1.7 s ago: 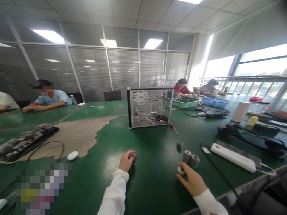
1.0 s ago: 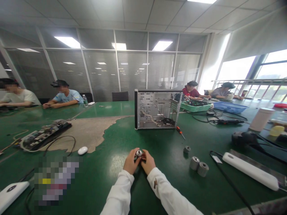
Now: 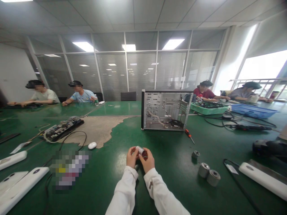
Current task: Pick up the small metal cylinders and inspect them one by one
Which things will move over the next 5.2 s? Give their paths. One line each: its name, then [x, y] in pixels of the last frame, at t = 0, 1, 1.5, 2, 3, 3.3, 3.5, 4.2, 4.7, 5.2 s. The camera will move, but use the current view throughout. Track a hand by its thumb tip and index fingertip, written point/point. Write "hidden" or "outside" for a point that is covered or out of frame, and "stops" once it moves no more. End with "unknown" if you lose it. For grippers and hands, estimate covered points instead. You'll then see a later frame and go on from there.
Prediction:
silver metal cylinder: [140, 150] [146, 151] [141, 150] [141, 150] [144, 153] [143, 152] [143, 151] [144, 151] [145, 153] [144, 153]
left hand: [137, 149]/[136, 148] [144, 151]/[143, 149] [136, 147]/[143, 148] [136, 147]/[143, 149] [141, 150]/[142, 149] [144, 153]/[140, 147] [145, 155]/[140, 146] [144, 158]/[143, 145] [143, 161]/[142, 144] [143, 161]/[139, 144]
right hand: [141, 156]/[143, 149] [145, 154]/[146, 147] [148, 154]/[148, 148] [148, 154]/[148, 149] [148, 152]/[147, 152] [150, 151]/[147, 151] [150, 151]/[147, 150] [145, 159]/[143, 156] stops

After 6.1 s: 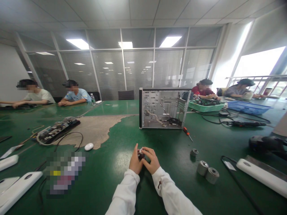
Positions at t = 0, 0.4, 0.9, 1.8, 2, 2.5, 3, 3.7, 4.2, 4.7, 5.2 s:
silver metal cylinder: [141, 153] [142, 153] [142, 153] [142, 153] [143, 154] [144, 155] [154, 164] [224, 194] [221, 183] stops
left hand: [143, 159]/[138, 144] [144, 159]/[138, 145] [143, 158]/[138, 145] [140, 158]/[137, 146] [138, 158]/[137, 147] [140, 158]/[140, 149] [146, 164]/[148, 154] [151, 168]/[154, 160] [148, 161]/[149, 155] [142, 156]/[141, 150] [141, 155]/[140, 150]
right hand: [145, 160]/[141, 151] [152, 156]/[149, 148] [157, 162]/[153, 156] [172, 150]/[170, 148] [169, 151]/[168, 149] [156, 161]/[154, 151] [159, 173]/[158, 160] [218, 196]/[228, 187] [179, 185]/[177, 171] [146, 157]/[145, 148] [146, 151]/[143, 149]

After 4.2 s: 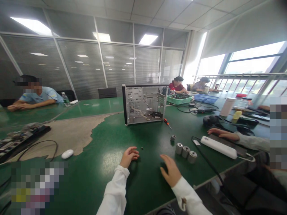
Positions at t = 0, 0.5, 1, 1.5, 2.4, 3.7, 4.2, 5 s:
silver metal cylinder: [179, 149] [179, 149] [179, 149] [179, 149] [179, 149] [173, 147] [131, 148] [127, 147]
left hand: [136, 155]/[136, 149] [130, 151]/[128, 146] [129, 151]/[128, 146] [130, 150]/[130, 146] [131, 151]/[130, 146] [131, 151]/[131, 146] [133, 152]/[129, 142] [130, 149]/[127, 143]
right hand: [164, 168]/[161, 157] [134, 152]/[133, 143] [134, 146]/[131, 145] [177, 161]/[174, 157] [193, 153]/[192, 152] [173, 150]/[170, 145] [136, 155]/[133, 141] [136, 148]/[134, 144]

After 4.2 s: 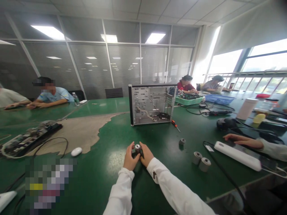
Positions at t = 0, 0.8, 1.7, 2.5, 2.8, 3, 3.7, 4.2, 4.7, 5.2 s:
silver metal cylinder: [137, 149] [133, 148] [138, 148] [132, 146] [131, 147] [131, 148] [135, 149] [136, 152] stops
left hand: [139, 154]/[135, 143] [135, 150]/[133, 144] [138, 149]/[138, 146] [127, 145]/[135, 146] [125, 145]/[136, 147] [126, 145]/[137, 148] [138, 154]/[134, 144] [137, 159]/[137, 145] [137, 156]/[135, 146] [138, 156]/[135, 145]
right hand: [143, 157]/[139, 142] [142, 150]/[140, 145] [139, 151]/[138, 145] [141, 149]/[141, 143] [141, 149]/[141, 143] [141, 149]/[140, 143] [143, 146]/[142, 144] [142, 147]/[142, 145] [138, 150]/[136, 148] [137, 148]/[136, 149]

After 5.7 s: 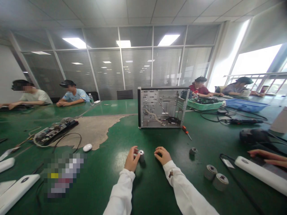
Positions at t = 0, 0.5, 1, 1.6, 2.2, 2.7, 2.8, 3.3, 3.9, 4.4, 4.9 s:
silver metal cylinder: [141, 155] [141, 155] [141, 155] [141, 155] [159, 160] [195, 163] stops
left hand: [139, 154]/[138, 148] [136, 156]/[138, 149] [135, 158]/[139, 153] [135, 159]/[140, 156] [142, 165]/[149, 164] [143, 163]/[149, 162] [143, 163]/[148, 161] [143, 162]/[147, 160] stops
right hand: [156, 154]/[155, 154] [166, 158]/[160, 152] [165, 158]/[160, 154] [166, 157]/[161, 152] [160, 162]/[157, 156] [189, 163]/[185, 155] [175, 165]/[172, 156] [157, 158]/[153, 158] [199, 158]/[197, 155] [197, 158]/[197, 158] [216, 179]/[220, 170]

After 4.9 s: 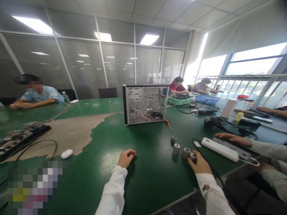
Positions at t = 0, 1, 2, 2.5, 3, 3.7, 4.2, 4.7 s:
silver metal cylinder: [193, 158] [131, 153] [131, 152] [131, 152] [132, 152] [128, 148] stops
left hand: [133, 156]/[136, 154] [128, 158]/[128, 146] [132, 155]/[133, 147] [133, 155]/[133, 148] [133, 156]/[133, 147] [126, 148]/[124, 146] [125, 148]/[127, 149] [125, 149]/[128, 148]
right hand: [191, 158]/[193, 151] [137, 156]/[135, 144] [146, 175]/[140, 177] unknown

